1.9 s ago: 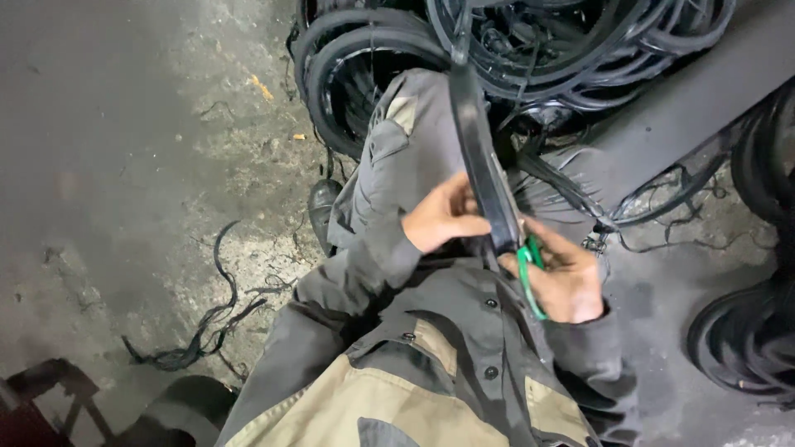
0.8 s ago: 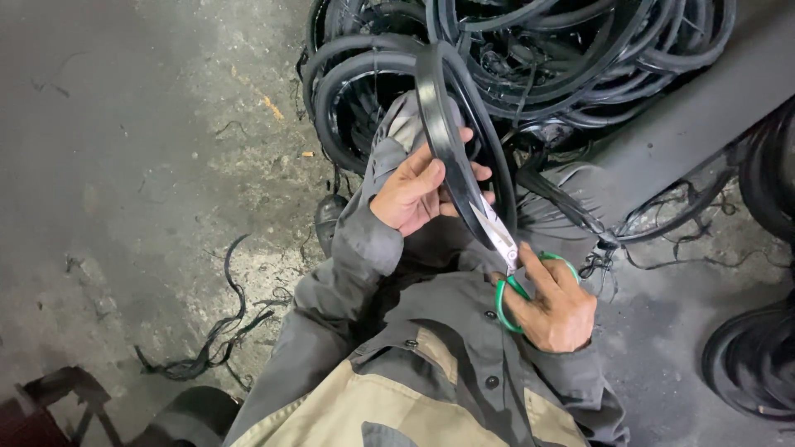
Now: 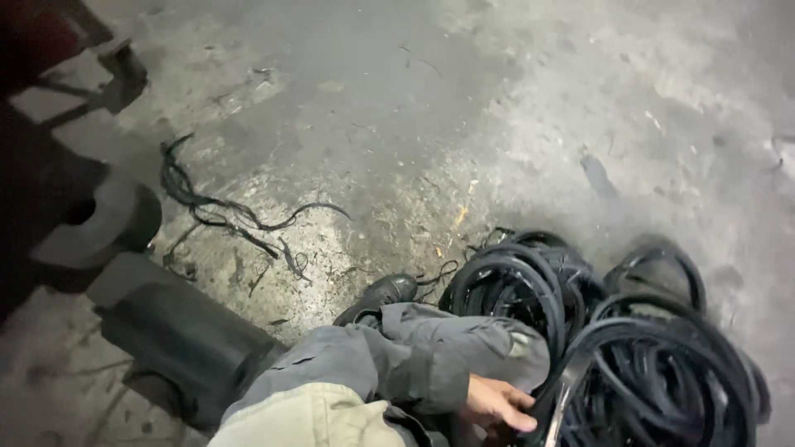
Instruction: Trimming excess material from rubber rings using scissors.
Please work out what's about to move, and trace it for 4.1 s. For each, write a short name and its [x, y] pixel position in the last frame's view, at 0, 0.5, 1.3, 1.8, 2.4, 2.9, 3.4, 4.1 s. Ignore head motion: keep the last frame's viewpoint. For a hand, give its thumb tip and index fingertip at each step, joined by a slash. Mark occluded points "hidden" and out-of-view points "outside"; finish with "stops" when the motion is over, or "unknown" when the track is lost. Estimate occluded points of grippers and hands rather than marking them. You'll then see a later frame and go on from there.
large black rubber ring: [621, 397] [522, 382] [530, 390] [600, 431] outside outside outside hidden
left hand: [531, 423]/[539, 428] [520, 331]/[515, 341] [517, 328]/[515, 336] [603, 445]/outside outside [551, 420]/[551, 396] [532, 383]/[531, 375] [542, 397]/[543, 401]
right hand: [455, 359]/[479, 341] [460, 382]/[481, 359] [438, 325]/[454, 303] [463, 376]/[487, 340] outside/[548, 407] outside outside outside

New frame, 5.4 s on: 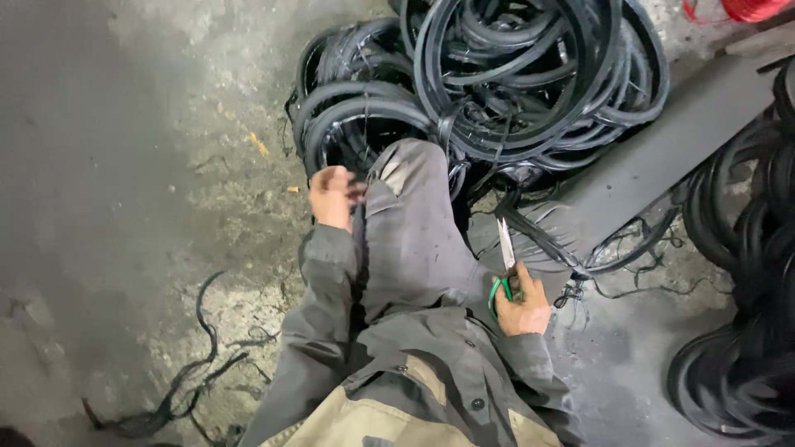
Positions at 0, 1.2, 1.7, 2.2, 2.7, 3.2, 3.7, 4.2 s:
green-handled scissors: [508, 263] [487, 268] [505, 281] [519, 288] [544, 295] [607, 337] [535, 284] [464, 314]
black rubber ring with ragged edge: [370, 155] [356, 157] [358, 145] [408, 120] [325, 104] [584, 245] [458, 262] [446, 247]
smooth black rubber ring: hidden hidden hidden hidden [310, 158] [211, 183] [197, 187] [197, 187]
left hand: [341, 171]/[339, 170] [302, 168]/[280, 164] [303, 123]/[274, 104] [341, 57]/[332, 16] [221, 111]/[172, 89] [506, 214]/[493, 158] [389, 220]/[388, 210] [244, 191]/[222, 187]
right hand: [495, 281]/[519, 263] [478, 284]/[500, 265] [498, 298]/[518, 276] [509, 305]/[531, 282] [524, 309]/[546, 291] [594, 325]/[628, 301] [515, 304]/[545, 283] [469, 333]/[479, 307]

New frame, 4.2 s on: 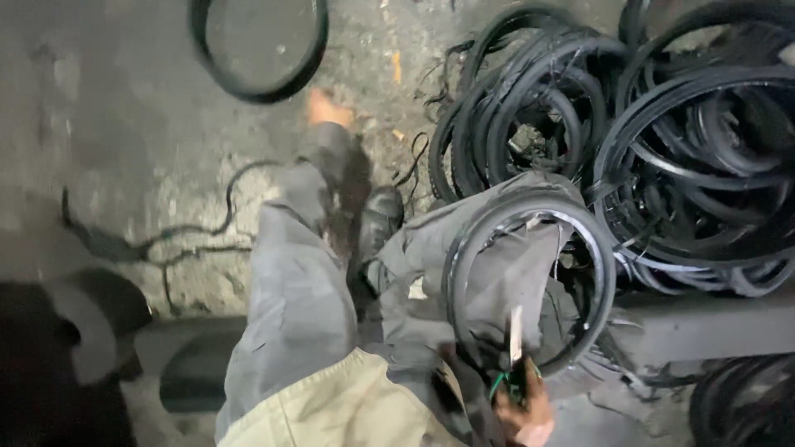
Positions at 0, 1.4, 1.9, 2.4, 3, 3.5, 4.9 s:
green-handled scissors: [514, 358] [580, 386] [605, 431] [592, 400] [581, 417] [616, 426] outside
black rubber ring with ragged edge: [529, 286] [575, 282] [593, 289] [579, 263] [576, 274] [576, 280] [633, 319]
left hand: [347, 112]/[327, 95] [524, 267]/[528, 253] [662, 335]/[683, 367] [633, 311]/[655, 338] [625, 319]/[641, 346] [625, 317]/[641, 349] [679, 440]/[720, 416]
right hand: [510, 376]/[534, 360] [559, 395]/[602, 384] [569, 429]/[643, 439] [565, 407]/[642, 421] [562, 413]/[636, 435] [587, 424]/[611, 400] outside

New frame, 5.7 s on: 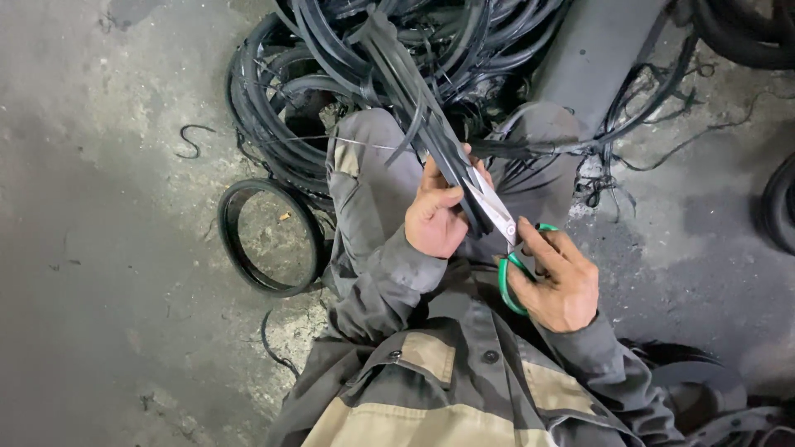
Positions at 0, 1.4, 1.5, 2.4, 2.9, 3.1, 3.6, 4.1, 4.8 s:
green-handled scissors: [511, 236] [492, 219] [491, 218] [495, 220] [492, 217] [493, 215] [494, 211] [492, 203] [493, 213]
black rubber ring with ragged edge: [429, 127] [402, 121] [403, 125] [408, 127] [412, 132] [414, 132] [418, 129] [422, 127] [403, 119]
left hand: [457, 195]/[459, 147] [352, 109]/[411, 92] [356, 115]/[411, 99] [368, 120]/[421, 107] [373, 123]/[425, 109] [375, 123]/[427, 109] [384, 124]/[437, 112] [395, 126]/[449, 118] [342, 85]/[412, 75]
right hand: [507, 263]/[520, 220] [493, 250]/[503, 202] [493, 251]/[504, 201] [499, 255]/[506, 209] [496, 252]/[501, 207] [497, 252]/[502, 207] [495, 246]/[503, 200] [490, 232]/[501, 189] [496, 242]/[502, 194]

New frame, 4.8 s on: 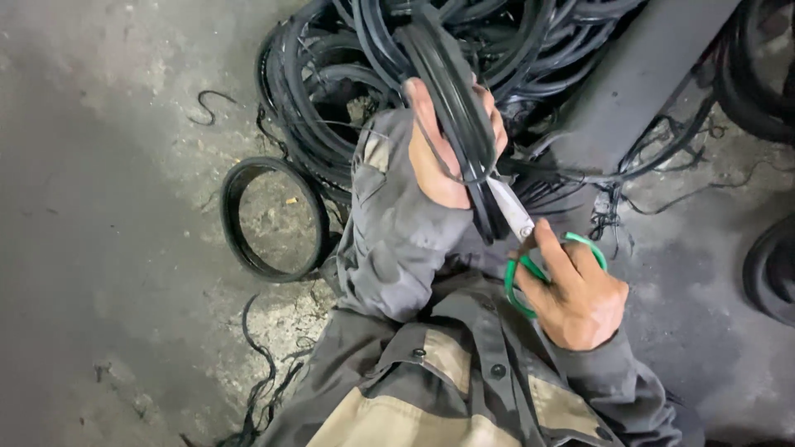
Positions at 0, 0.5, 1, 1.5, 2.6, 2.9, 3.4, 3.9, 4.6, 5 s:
green-handled scissors: [524, 232] [519, 237] [512, 230] [515, 228] [528, 213] [517, 215] [526, 223] [521, 226] [523, 219] [528, 215]
black rubber ring with ragged edge: [457, 124] [456, 128] [456, 129] [457, 131] [470, 137] [467, 137] [469, 129] [466, 133] [468, 137] [472, 139]
left hand: [405, 78]/[476, 84] [412, 106]/[477, 114] [419, 113]/[479, 113] [425, 122]/[483, 121] [457, 141]/[510, 156] [421, 78]/[485, 75] [427, 93]/[480, 92] [432, 103]/[490, 109] [444, 118]/[498, 127] [457, 128]/[508, 138]
right hand: [520, 260]/[540, 216] [506, 257]/[533, 224] [498, 259]/[526, 219] [503, 261]/[527, 218] [518, 239]/[539, 198] [513, 242]/[529, 200] [517, 254]/[513, 240] [509, 256]/[533, 219] [516, 250]/[534, 213] [522, 248]/[541, 208]

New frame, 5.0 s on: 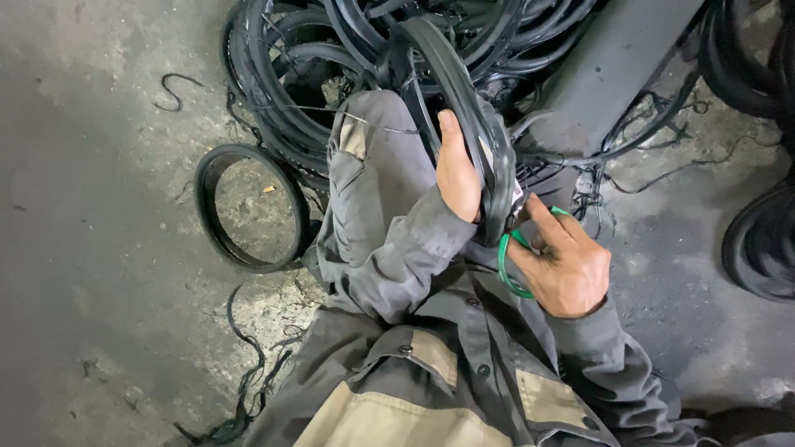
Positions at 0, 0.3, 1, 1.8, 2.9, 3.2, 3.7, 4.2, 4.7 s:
green-handled scissors: [517, 206] [521, 203] [520, 214] [512, 242] [520, 239] [525, 235] [534, 227] [625, 214] [625, 250]
black rubber ring with ragged edge: [457, 127] [457, 127] [460, 136] [445, 136] [451, 141] [459, 145] [463, 164] [436, 158] [448, 70]
left hand: [441, 116]/[494, 125] [449, 125]/[502, 134] [427, 97]/[485, 96] [404, 107]/[467, 116] [424, 122]/[488, 132] [437, 132]/[499, 145] [467, 170]/[515, 183] [408, 130]/[442, 121] [431, 128]/[463, 66]
right hand: [511, 240]/[530, 199] [516, 236]/[530, 197] [515, 250]/[513, 240] [511, 275]/[502, 266] [510, 272]/[534, 232] [516, 265]/[540, 225] [527, 259]/[548, 215] [585, 235]/[639, 195] [602, 258]/[651, 234]

